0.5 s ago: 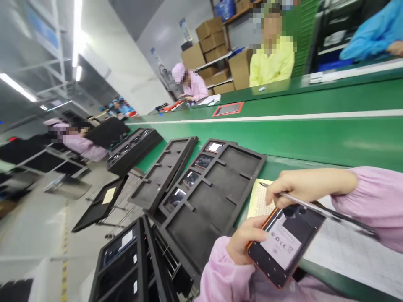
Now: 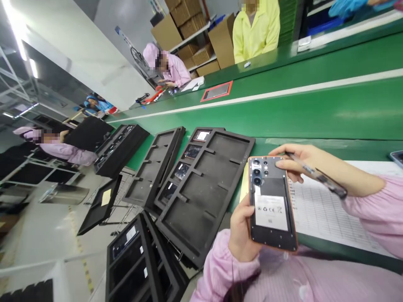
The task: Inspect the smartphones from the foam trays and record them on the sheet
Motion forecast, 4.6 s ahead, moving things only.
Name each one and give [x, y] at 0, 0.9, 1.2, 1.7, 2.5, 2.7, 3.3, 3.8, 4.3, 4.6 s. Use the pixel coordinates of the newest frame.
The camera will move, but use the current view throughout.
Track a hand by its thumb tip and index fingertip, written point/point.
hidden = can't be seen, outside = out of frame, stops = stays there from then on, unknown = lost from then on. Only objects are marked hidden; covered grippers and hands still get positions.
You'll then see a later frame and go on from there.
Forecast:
orange-edged smartphone: [271, 202] [263, 194] [252, 192] [264, 183] [268, 192] [266, 192] [266, 190] [267, 191] [276, 187] [283, 181]
clear pen with black grip: [316, 174] [280, 166] [308, 225] [353, 225] [326, 224] [327, 226] [327, 224] [334, 228] [349, 221] [369, 225]
left hand: [258, 211]/[262, 193] [236, 182]/[269, 182] [236, 177]/[261, 183] [263, 196]/[257, 181] [266, 195]/[262, 187] [265, 195]/[260, 189] [265, 195]/[260, 189] [263, 198]/[263, 195] [275, 210]/[267, 190] [290, 215]/[273, 182]
right hand: [272, 164]/[269, 161] [256, 169]/[259, 169] [263, 201]/[255, 186] [290, 193]/[291, 188] [287, 203]/[285, 203] [285, 203]/[286, 204] [284, 198]/[288, 207] [293, 210]/[296, 211] [304, 203]/[309, 208] [311, 197]/[316, 203]

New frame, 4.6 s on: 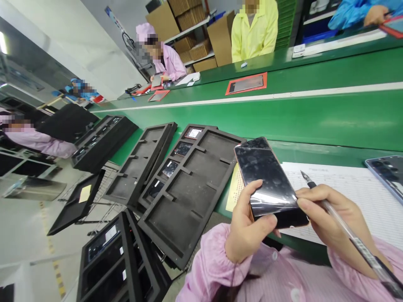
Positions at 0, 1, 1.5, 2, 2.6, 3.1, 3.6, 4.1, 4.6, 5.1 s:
orange-edged smartphone: [269, 183] [272, 178] [263, 178] [263, 178] [269, 178] [294, 179] [295, 176] [296, 173] [300, 177] [310, 175]
clear pen with black grip: [348, 230] [383, 234] [334, 246] [327, 241] [324, 232] [381, 240] [376, 235] [381, 232] [376, 234] outside
left hand: [274, 218]/[260, 184] [278, 208]/[269, 200] [274, 199]/[263, 193] [277, 196]/[266, 194] [282, 193]/[272, 190] [294, 211]/[280, 202] [301, 217]/[292, 208] [302, 217]/[294, 210] [302, 215]/[292, 202] [311, 227]/[301, 212]
right hand: [295, 200]/[300, 206] [331, 201]/[339, 201] [310, 220]/[294, 223] [309, 219]/[290, 219] [320, 221]/[296, 223] [334, 211]/[354, 197] [332, 210]/[355, 201] [335, 210]/[363, 200] [332, 208]/[360, 192] [355, 226]/outside

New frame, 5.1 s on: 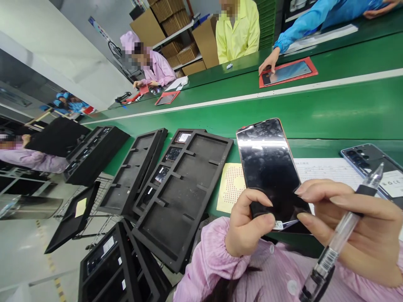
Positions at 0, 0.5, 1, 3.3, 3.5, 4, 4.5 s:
orange-edged smartphone: [271, 172] [269, 172] [273, 176] [254, 169] [253, 168] [257, 167] [260, 169]
clear pen with black grip: [341, 234] [340, 231] [338, 228] hidden [327, 273] [338, 275] [352, 264]
left hand: [272, 219]/[268, 207] [271, 217]/[266, 205] [282, 232]/[266, 198] [263, 203]/[266, 193] [261, 201]/[265, 190] [264, 202]/[267, 191] [266, 200]/[269, 189]
right hand: [307, 214]/[333, 201] [305, 210]/[329, 196] [303, 197]/[323, 181] unknown

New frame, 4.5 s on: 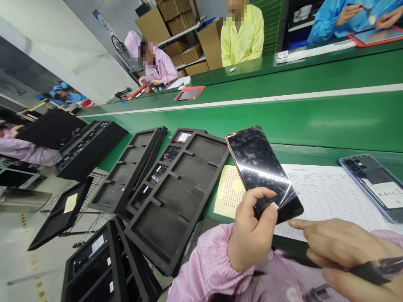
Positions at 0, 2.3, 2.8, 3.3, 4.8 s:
orange-edged smartphone: [263, 174] [268, 175] [272, 181] [269, 173] [270, 178]
clear pen with black grip: [356, 277] outside [356, 240] [343, 243] [342, 230]
left hand: [268, 206]/[271, 195] [278, 204]/[264, 190] [268, 204]/[279, 214] [271, 214]/[281, 209] [264, 207]/[274, 192]
right hand: [320, 251]/[324, 266] [352, 213]/[371, 223] [317, 213]/[323, 212] [305, 218]/[306, 220] [299, 202]/[303, 212]

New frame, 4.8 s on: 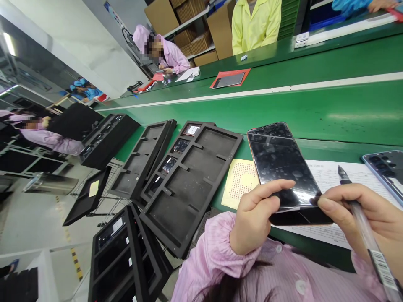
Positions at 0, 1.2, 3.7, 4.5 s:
orange-edged smartphone: [285, 172] [286, 176] [284, 199] [334, 203]
clear pen with black grip: [367, 231] [361, 218] hidden outside
left hand: [276, 201]/[289, 186] [272, 198]/[274, 175] [276, 221]/[264, 177] [322, 231]/[336, 199]

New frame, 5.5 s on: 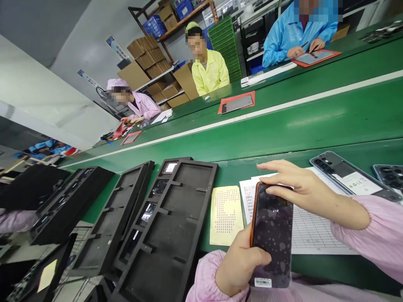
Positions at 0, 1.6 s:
orange-edged smartphone: [273, 233] [270, 203]
left hand: [271, 265]/[276, 229] [292, 248]/[244, 195]
right hand: [269, 184]/[259, 184] [257, 174]/[269, 179]

